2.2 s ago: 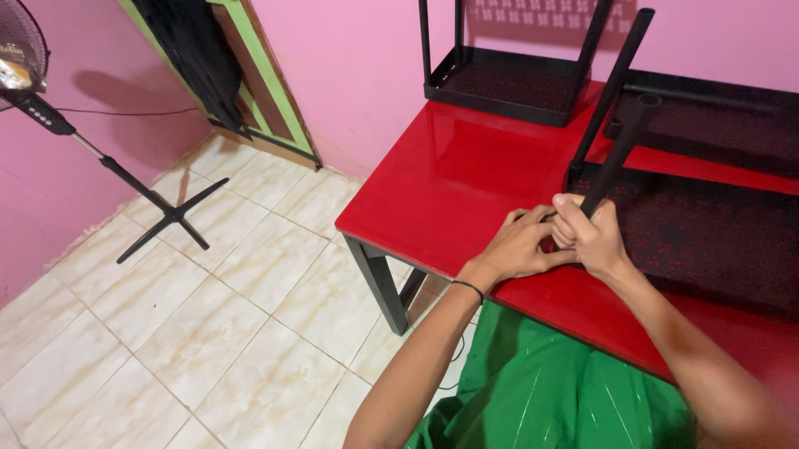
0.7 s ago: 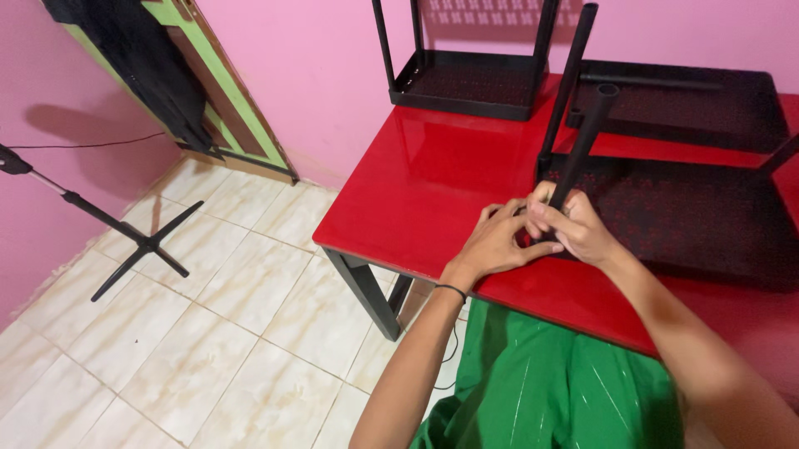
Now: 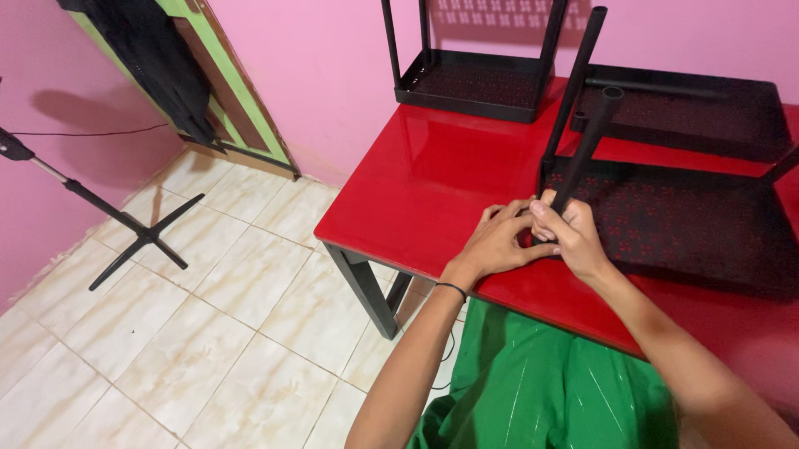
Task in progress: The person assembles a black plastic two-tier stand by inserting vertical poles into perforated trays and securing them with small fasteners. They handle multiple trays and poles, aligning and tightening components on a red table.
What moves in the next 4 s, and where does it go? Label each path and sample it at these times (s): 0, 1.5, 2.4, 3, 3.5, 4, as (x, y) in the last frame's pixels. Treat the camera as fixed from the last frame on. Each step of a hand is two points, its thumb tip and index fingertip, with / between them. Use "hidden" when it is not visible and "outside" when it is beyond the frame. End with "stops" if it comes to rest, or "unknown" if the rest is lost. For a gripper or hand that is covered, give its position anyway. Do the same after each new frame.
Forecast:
black perforated plastic tray: (674, 224) (670, 225) (663, 223) (655, 211) (665, 225) (654, 229)
black plastic pole: (581, 160) (590, 165) (695, 89) (683, 84) (713, 92) (713, 92)
left hand: (555, 255)/(543, 231) (551, 256)/(544, 232) (569, 261)/(543, 237) (570, 259)/(548, 231) (564, 251)/(543, 233) (547, 242)/(546, 213)
right hand: (538, 205)/(548, 224) (535, 198)/(546, 229) (692, 146)/(689, 144) (702, 126)/(697, 98) (690, 146)/(696, 131) (697, 180)/(703, 177)

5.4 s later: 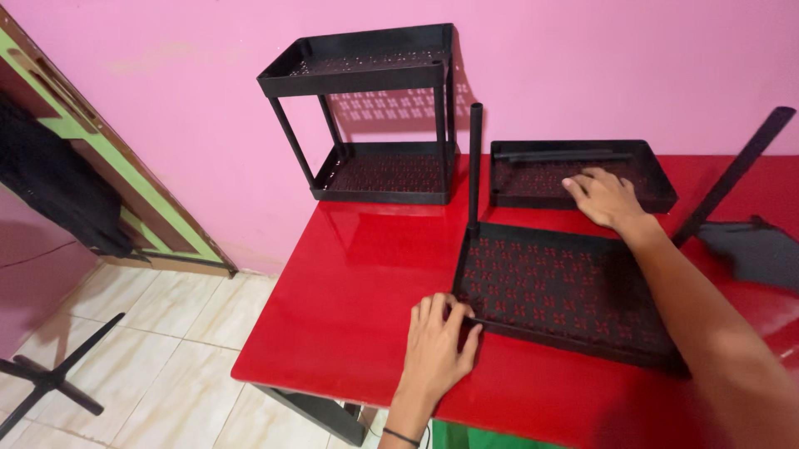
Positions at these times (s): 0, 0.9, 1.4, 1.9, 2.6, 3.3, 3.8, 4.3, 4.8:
black perforated plastic tray: (564, 289) (554, 286) (557, 287) (578, 314) (587, 344) (588, 331) (583, 337) (560, 327) (557, 312)
black plastic pole: (577, 157) (554, 154) (564, 155) (575, 171) stops
black plastic pole: (735, 172) (735, 172) (735, 172) (735, 172) outside outside outside (757, 342) (714, 339)
left hand: (478, 329)/(468, 314) (476, 334)/(468, 317) (472, 328)/(464, 313) (498, 329)/(456, 326) (466, 313)/(465, 269) (484, 323)/(476, 259) (584, 389)/(568, 328) outside/(576, 379) (610, 437)/(616, 369)
right hand: (567, 183)/(571, 178) (546, 167)/(553, 150) (561, 154)/(569, 139) (743, 281)/(749, 274) (750, 361)/(761, 327) (746, 364)/(761, 334) (737, 371)/(750, 338) (690, 404)/(705, 373) (656, 401)/(667, 375)

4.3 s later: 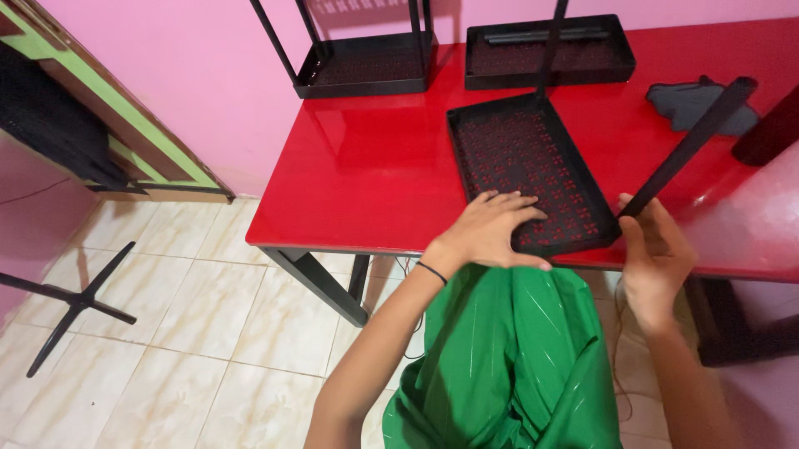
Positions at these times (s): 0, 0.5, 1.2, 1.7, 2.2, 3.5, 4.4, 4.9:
black plastic pole: (684, 150) (648, 155) (651, 156) (655, 160) (661, 158) (664, 156) (674, 153) (672, 148)
left hand: (542, 273)/(539, 217) (565, 259)/(574, 208) (589, 257)/(569, 189) (584, 256)/(571, 189) (589, 265)/(574, 186) (600, 244)/(578, 192) (599, 251)/(559, 176) (598, 251)/(557, 177)
right hand: (629, 218)/(643, 192) (602, 221)/(613, 199) (601, 192)/(594, 207) (593, 182)/(599, 220) (587, 187)/(604, 221) (604, 181)/(615, 212) (617, 186)/(610, 206) (599, 181)/(619, 217)

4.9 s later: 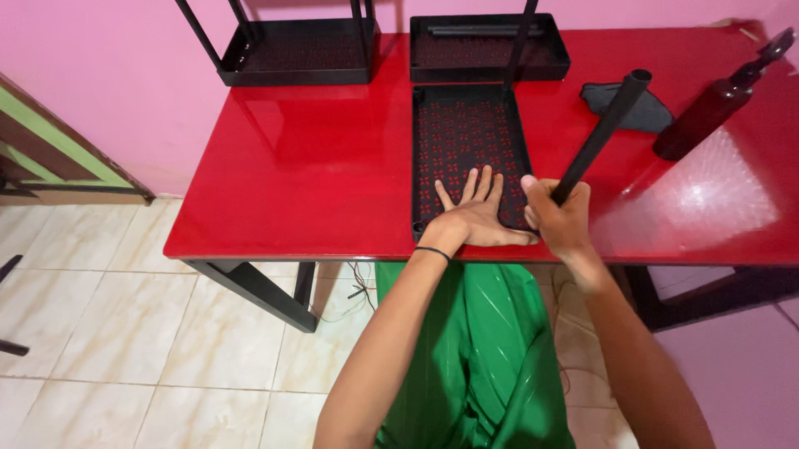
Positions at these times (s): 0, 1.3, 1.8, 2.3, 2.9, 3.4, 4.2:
right hand: (531, 180)/(551, 215) (538, 180)/(545, 210) (544, 180)/(535, 190) (533, 177)/(543, 211) (533, 183)/(533, 202) (532, 177)/(529, 210) (525, 187)/(547, 211)

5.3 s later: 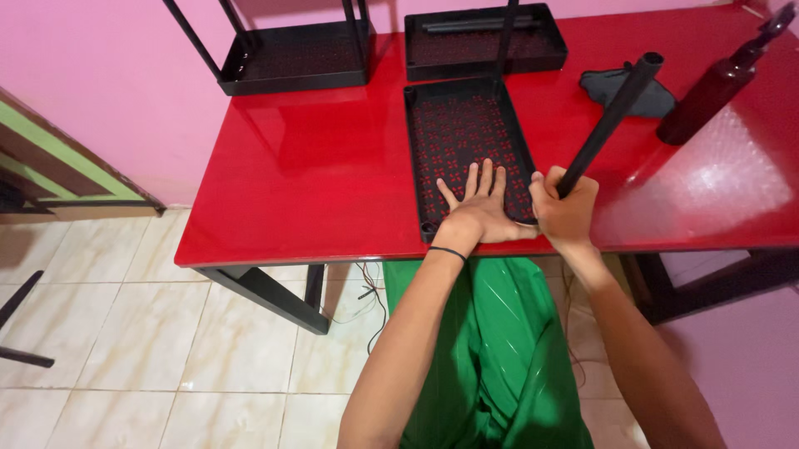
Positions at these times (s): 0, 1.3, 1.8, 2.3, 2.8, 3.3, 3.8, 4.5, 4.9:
black perforated plastic tray: (467, 153) (468, 153) (471, 157) (452, 161) (442, 172) (450, 173) (462, 164) stops
black plastic pole: (599, 136) (629, 115) (690, 78) (643, 126) (639, 133) (652, 136) (651, 164) (486, 47) (482, 48)
left hand: (540, 239)/(496, 167) (540, 241)/(497, 169) (544, 238)/(497, 169) (547, 220)/(478, 165) (497, 173)/(463, 125) (485, 213)/(447, 181) (517, 180)/(494, 141) (493, 205)/(459, 182) (495, 211)/(458, 189)
right hand: (535, 175)/(554, 204) (549, 193)/(583, 195) (615, 133)/(649, 151) (569, 173)/(599, 192) (566, 176)/(598, 198) (567, 179)/(599, 201) (592, 172)/(603, 199) (520, 55)/(520, 43) (510, 42)/(510, 25)

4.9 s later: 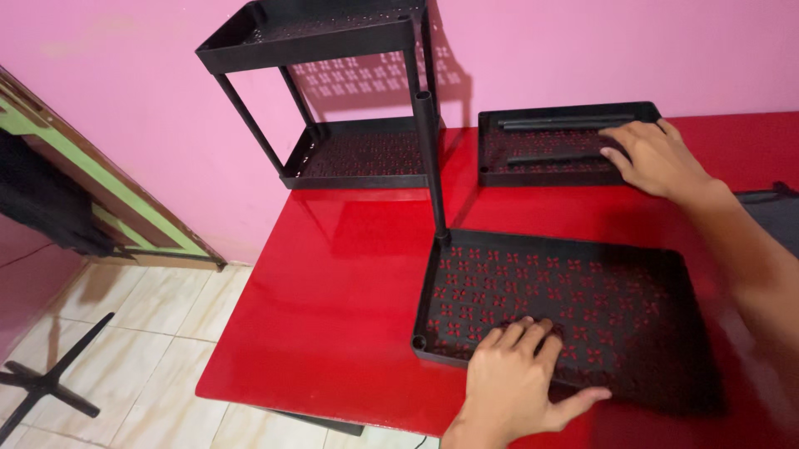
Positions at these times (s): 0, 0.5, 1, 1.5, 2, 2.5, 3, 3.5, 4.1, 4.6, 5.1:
black perforated plastic tray: (559, 312) (565, 316) (561, 315) (564, 309) (584, 305) (581, 294) (597, 303) (594, 306) (602, 333) (624, 344) (623, 338)
black plastic pole: (572, 157) (574, 142) (578, 134) (574, 147) stops
black plastic pole: (433, 165) (433, 165) (433, 165) (433, 165) (433, 165) (433, 165) (433, 165) (433, 165) (433, 165) (474, 210) (474, 201)
left hand: (603, 395)/(547, 344) (604, 396)/(548, 345) (606, 394)/(549, 349) (593, 376)/(554, 342) (447, 302)/(419, 278) (461, 265)/(437, 228) (453, 274)/(430, 224) (460, 280)/(434, 226) (470, 293)/(451, 237) (477, 284)/(468, 265) (470, 285)/(465, 258)
right hand: (607, 153)/(607, 132) (593, 145)/(602, 161) (597, 156)/(595, 150) (653, 298)/(668, 256) (702, 290)/(708, 256) (712, 285)/(707, 268) (728, 290)/(709, 274) (733, 283)/(710, 277) (653, 283)/(656, 262) (466, 256)/(477, 215) (468, 249)/(465, 228)

